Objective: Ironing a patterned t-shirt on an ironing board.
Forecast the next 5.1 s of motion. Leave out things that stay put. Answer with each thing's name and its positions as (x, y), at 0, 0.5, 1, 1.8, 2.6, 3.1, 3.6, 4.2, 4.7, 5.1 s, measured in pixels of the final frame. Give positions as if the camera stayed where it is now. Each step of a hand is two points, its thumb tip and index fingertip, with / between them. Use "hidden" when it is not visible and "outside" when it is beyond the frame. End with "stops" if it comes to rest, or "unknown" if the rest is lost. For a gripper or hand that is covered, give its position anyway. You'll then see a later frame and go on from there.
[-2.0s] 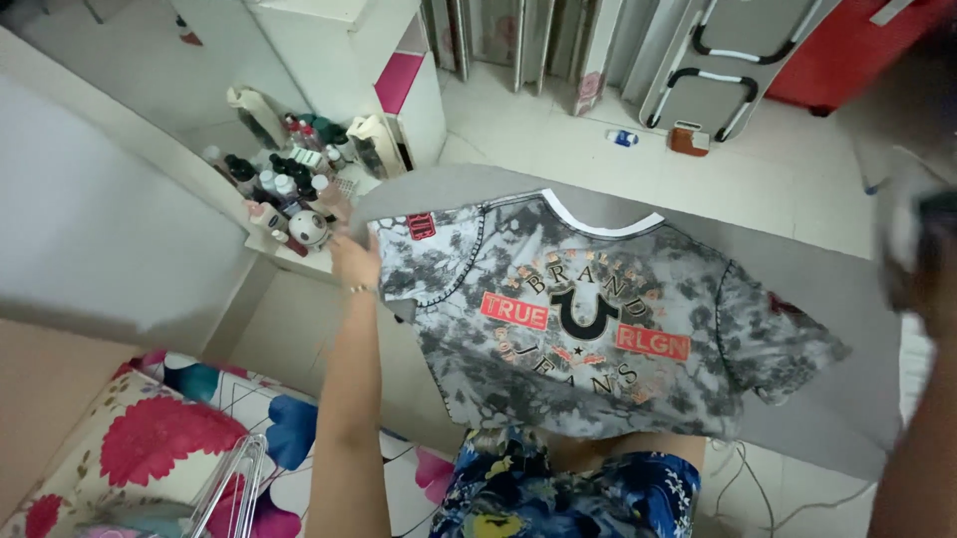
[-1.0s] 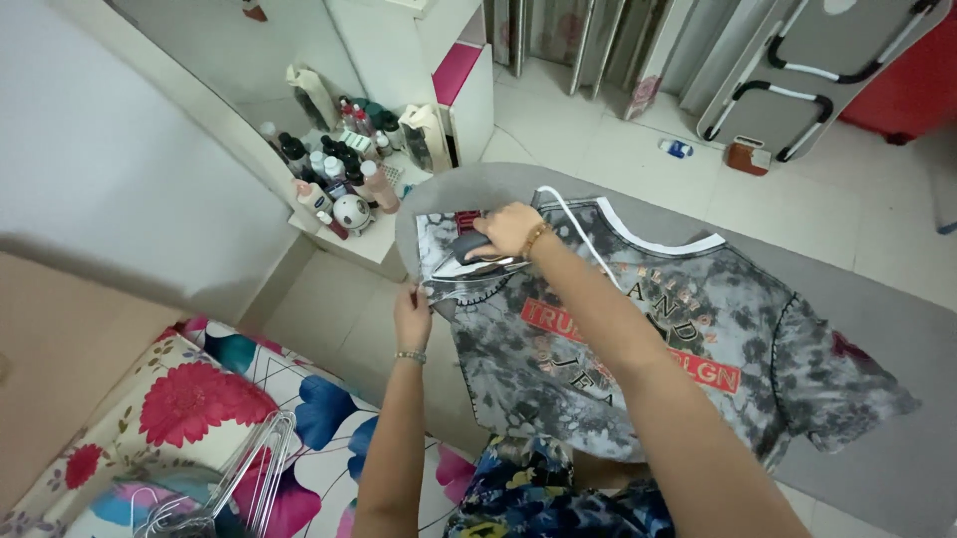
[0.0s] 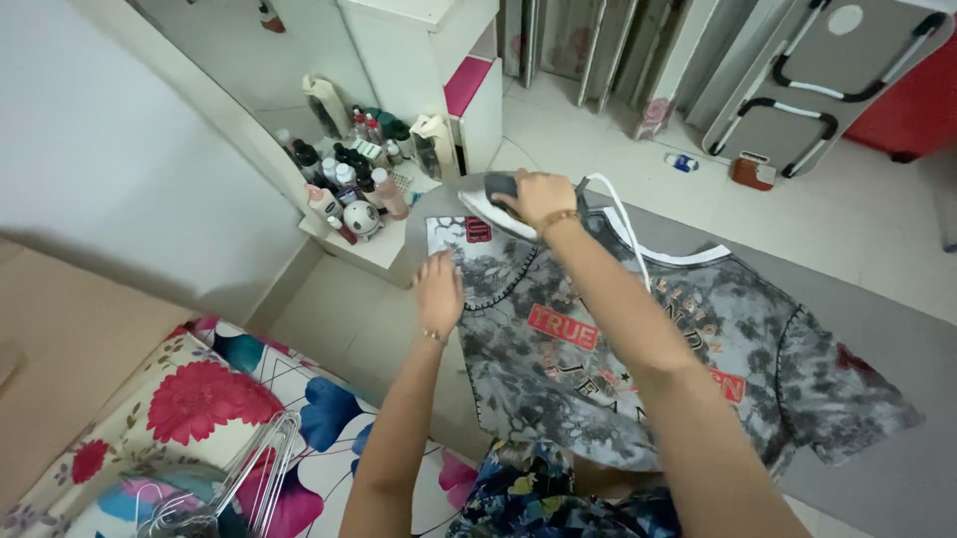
grey tie-dye printed t-shirt: (640, 351) (640, 351) (640, 351) (640, 351) (630, 335) (627, 338) stops
black and white corded iron: (516, 206) (554, 218) (626, 233) (605, 237) (595, 241) (608, 214) (630, 207) (674, 249) (704, 268) (771, 270)
left hand: (454, 268)/(452, 251) (462, 266)/(450, 242) (473, 248)/(464, 230) (515, 193)/(507, 196) (516, 197)/(508, 197) (513, 199)/(507, 200) (510, 199)/(503, 201) (532, 256)/(524, 234) (507, 295)/(498, 270) (498, 292)/(488, 269)
right hand: (495, 204)/(525, 196) (535, 209)/(558, 206) (612, 229)/(633, 207) (608, 215)/(609, 210) (594, 225)/(593, 218) (613, 196)/(614, 197) (636, 193)/(638, 191) (686, 238)/(689, 230) (718, 253)/(719, 249) (773, 251)/(784, 247)

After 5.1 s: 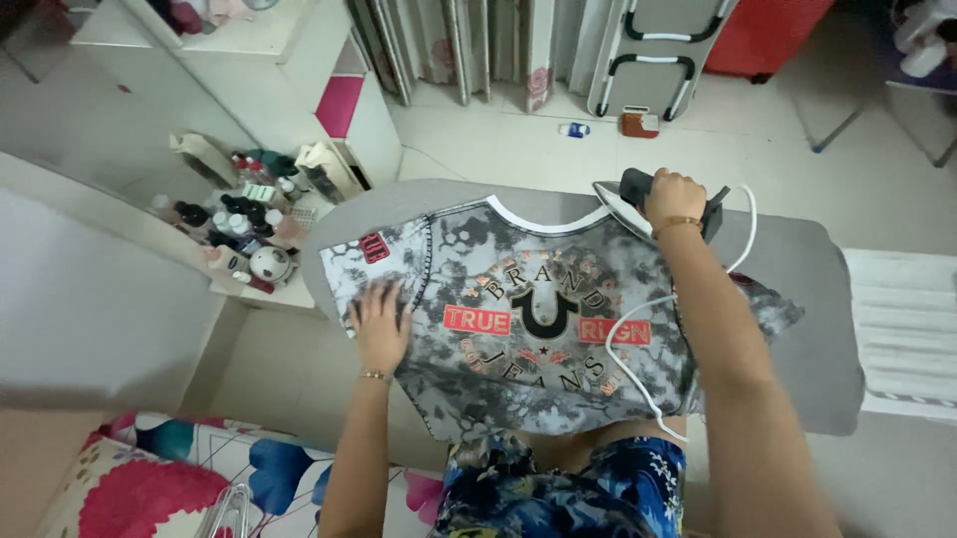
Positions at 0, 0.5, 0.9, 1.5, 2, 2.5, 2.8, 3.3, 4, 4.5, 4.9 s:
black and white corded iron: (655, 209) (471, 251) (435, 295) (430, 312) (466, 222) (659, 319) (828, 342) outside (779, 265) (652, 238) (629, 221)
left hand: (406, 302)/(391, 281) (402, 364)/(392, 369) (384, 381)/(389, 385) (375, 377)/(375, 384) (390, 385)/(382, 388) (454, 352)/(440, 320) (459, 352)/(440, 318) (557, 348)/(550, 310) (548, 343)/(546, 309) stops
right hand: (652, 192)/(661, 185) (463, 234)/(455, 232) (423, 270)/(420, 272) (408, 291)/(406, 292) (463, 222)/(475, 215) (638, 310)/(683, 305) (830, 317)/(890, 348) outside (757, 245)/(795, 255) (628, 234)/(655, 216) (605, 226)/(632, 205)

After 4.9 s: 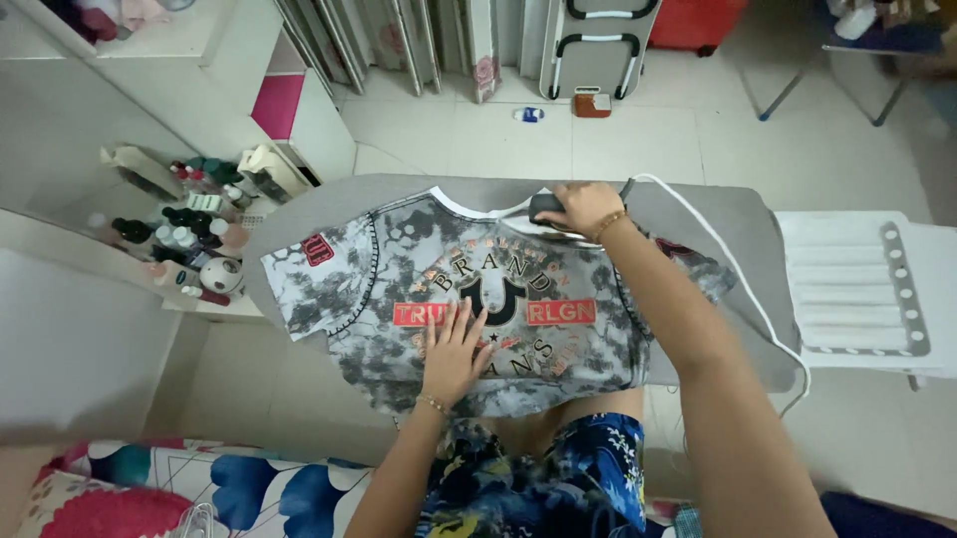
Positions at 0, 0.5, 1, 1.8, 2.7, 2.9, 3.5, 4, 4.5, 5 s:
black and white corded iron: (562, 217) (577, 216) (583, 222) (526, 202) (585, 202) (619, 178) (845, 298) stops
left hand: (492, 344)/(488, 310) (491, 345)/(487, 310) (438, 281)/(431, 262) (411, 197)/(407, 194) (424, 194)/(412, 188) (505, 239)/(505, 216) (514, 370)/(515, 334) (515, 381)/(515, 343) (363, 371)/(328, 364) (369, 355)/(330, 368)
right hand: (538, 224)/(565, 200) (554, 217)/(579, 202) (563, 222)/(590, 205) (506, 206)/(527, 184) (561, 191)/(588, 185) (597, 161)/(630, 160) (847, 257)/(894, 270) (836, 264)/(869, 275) (688, 336)/(698, 335) (632, 342)/(645, 347)

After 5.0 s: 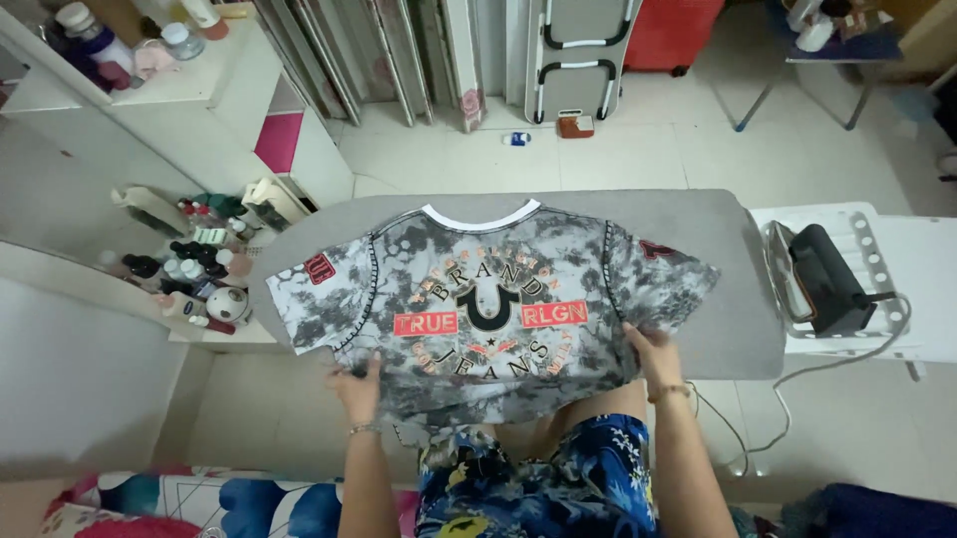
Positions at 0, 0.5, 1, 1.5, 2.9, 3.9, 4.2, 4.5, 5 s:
grey tie-dye printed t-shirt: (490, 318) (496, 314) (511, 259) (510, 281) (513, 276) (513, 276) (513, 276) (513, 276) (522, 282)
left hand: (377, 353)/(341, 368) (382, 320)/(363, 330) (368, 173)/(369, 174) (392, 259)/(372, 265) (376, 253)/(364, 243) (444, 213)/(441, 193) (413, 207)/(402, 193) (402, 195)/(371, 193) (387, 200)/(382, 213)
right hand: (619, 319)/(633, 326) (623, 244)/(632, 247) (661, 119)/(672, 138) (618, 267)/(637, 269) (629, 223)/(643, 228) (581, 219)/(587, 191) (609, 206)/(623, 187) (636, 190)/(668, 199) (645, 194)/(666, 193)

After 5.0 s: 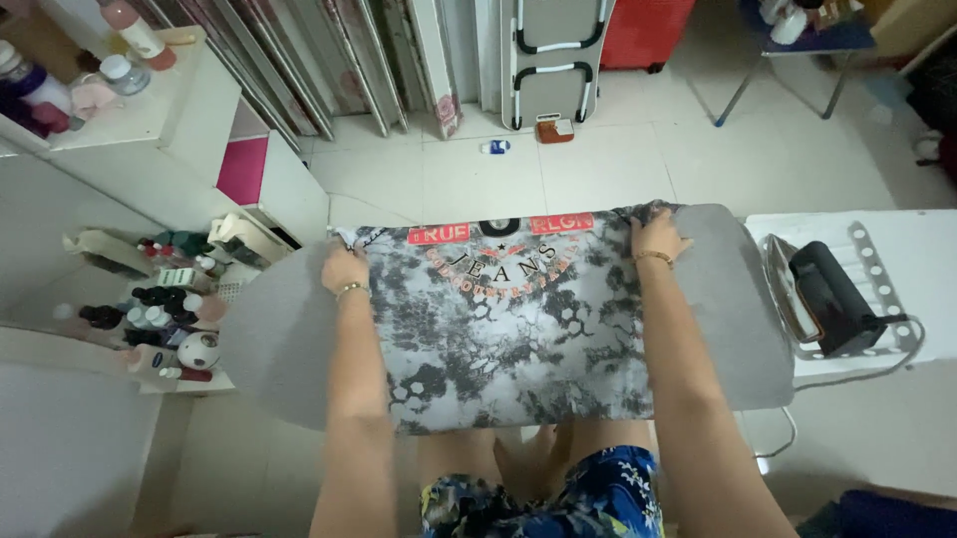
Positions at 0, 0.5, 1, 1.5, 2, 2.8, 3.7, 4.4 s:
black and white corded iron: (822, 299) (822, 299) (822, 299) (818, 286) (824, 274) (645, 255) (627, 316) (601, 307)
left hand: (354, 244)/(350, 258) (362, 354)/(355, 372) (347, 405)/(340, 417) (459, 409)/(446, 376) (509, 409)/(500, 372) (508, 408)/(502, 373) (504, 405)/(500, 371) (376, 403)/(336, 399)
right hand: (634, 222)/(656, 219) (643, 358)/(665, 351) (678, 420)/(682, 419) (820, 276)/(874, 267) (818, 245)/(855, 245) (629, 226)/(656, 231) (606, 313)/(631, 291) (579, 311)/(608, 297)

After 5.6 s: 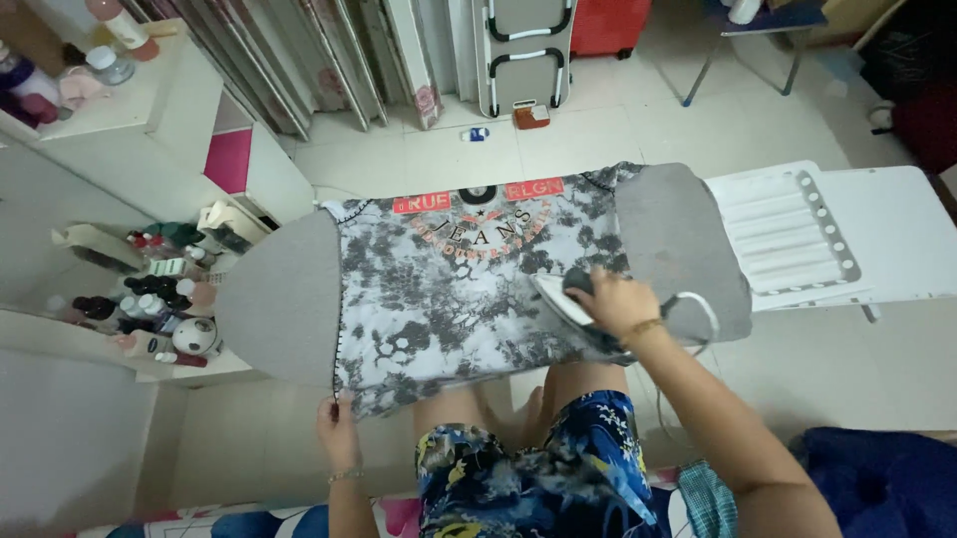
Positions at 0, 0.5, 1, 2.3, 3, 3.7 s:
black and white corded iron: (586, 309) (631, 248) (507, 321) (412, 257) (381, 265) (393, 308)
left hand: (344, 391)/(349, 407) (347, 400)/(346, 397) (340, 408)/(351, 408) (340, 407)/(347, 424) (337, 413)/(345, 429) (334, 415)/(344, 432)
right hand: (570, 288)/(599, 288) (603, 223)/(633, 229) (493, 330)/(499, 302) (389, 245)/(404, 224) (356, 274)/(370, 248) (359, 315)/(380, 296)

